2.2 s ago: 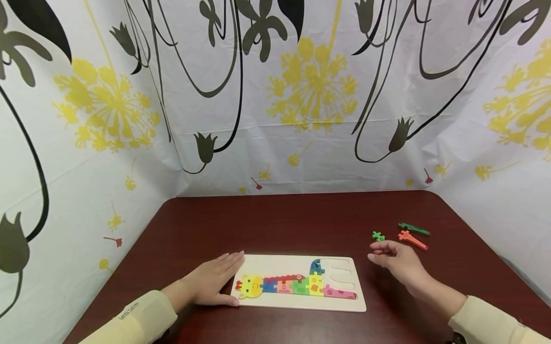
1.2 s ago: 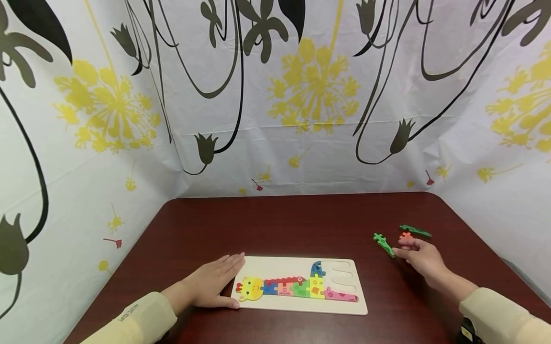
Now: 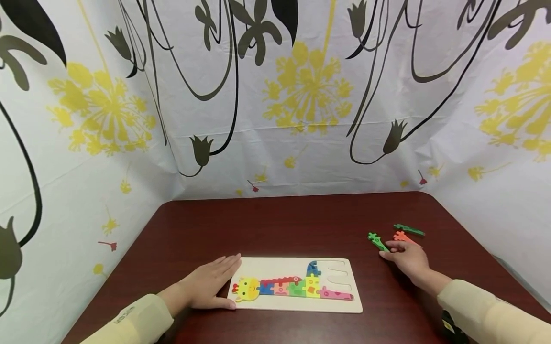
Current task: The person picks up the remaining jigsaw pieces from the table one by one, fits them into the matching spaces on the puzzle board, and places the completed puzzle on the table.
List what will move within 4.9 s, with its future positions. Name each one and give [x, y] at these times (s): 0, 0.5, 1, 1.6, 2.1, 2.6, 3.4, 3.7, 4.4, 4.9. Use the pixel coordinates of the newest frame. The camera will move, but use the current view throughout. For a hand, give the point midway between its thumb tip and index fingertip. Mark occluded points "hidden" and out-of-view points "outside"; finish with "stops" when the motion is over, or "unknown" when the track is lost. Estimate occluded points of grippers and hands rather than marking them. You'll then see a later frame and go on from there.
light green giraffe leg puzzle piece: [379, 244] [378, 243] [378, 244] [377, 242] [372, 239] [362, 239] [341, 257] [337, 265] [332, 276] [330, 280]
right hand: [389, 249] [388, 249] [389, 250] [389, 248] [384, 246] [375, 246] [354, 262] [350, 268] [345, 279] [343, 282]

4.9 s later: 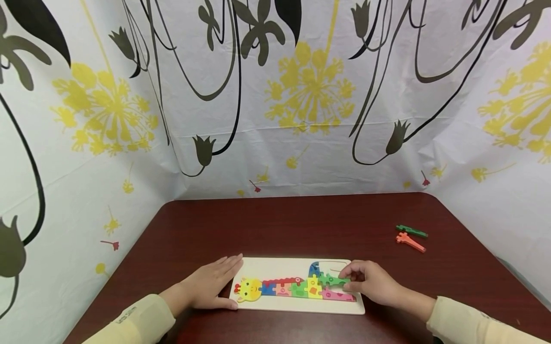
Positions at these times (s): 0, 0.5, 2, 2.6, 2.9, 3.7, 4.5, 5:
right hand: [346, 283] [345, 285] [345, 288] [345, 288] [345, 285] [372, 247] [415, 232] [428, 235]

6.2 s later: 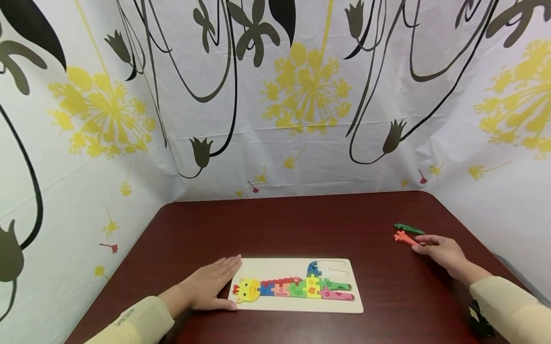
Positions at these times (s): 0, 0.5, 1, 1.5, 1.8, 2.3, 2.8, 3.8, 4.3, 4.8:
orange giraffe leg puzzle piece: [408, 240] [408, 240] [408, 240] [408, 240] [407, 238] [396, 236] [379, 236] [349, 250] [339, 257] [334, 263]
right hand: [420, 242] [419, 243] [419, 244] [420, 244] [418, 242] [406, 241] [390, 240] [360, 255] [350, 261] [345, 268]

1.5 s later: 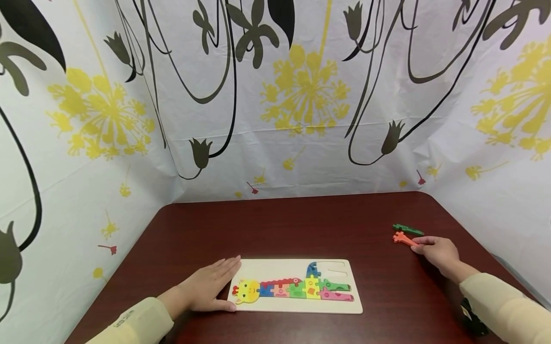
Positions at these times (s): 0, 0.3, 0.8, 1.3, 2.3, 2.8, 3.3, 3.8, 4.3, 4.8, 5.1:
orange giraffe leg puzzle piece: [407, 240] [406, 238] [395, 237] [379, 236] [349, 251] [339, 257] [333, 263] [331, 268] stops
right hand: [418, 245] [416, 242] [405, 241] [388, 241] [359, 255] [350, 262] [344, 268] [342, 271] stops

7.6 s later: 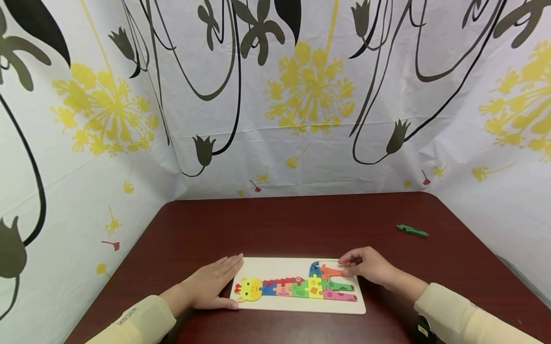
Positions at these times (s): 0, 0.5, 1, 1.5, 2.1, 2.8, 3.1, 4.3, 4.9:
right hand: [345, 269] [358, 249] [382, 232] [406, 226] [428, 226] [430, 230] [427, 232] stops

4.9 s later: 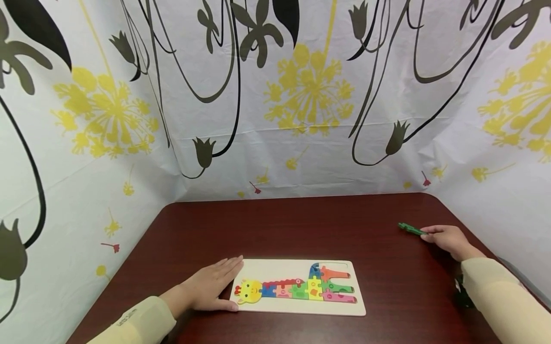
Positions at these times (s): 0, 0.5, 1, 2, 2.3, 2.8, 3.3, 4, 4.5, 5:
dark green giraffe leg puzzle piece: [412, 229] [407, 223] [391, 222] [367, 232] [358, 239] [346, 246] [339, 252] [333, 259] [330, 261] [329, 262]
right hand: [427, 235] [420, 228] [404, 226] [380, 236] [372, 241] [361, 248] [353, 254] [348, 260] [345, 262] [343, 264]

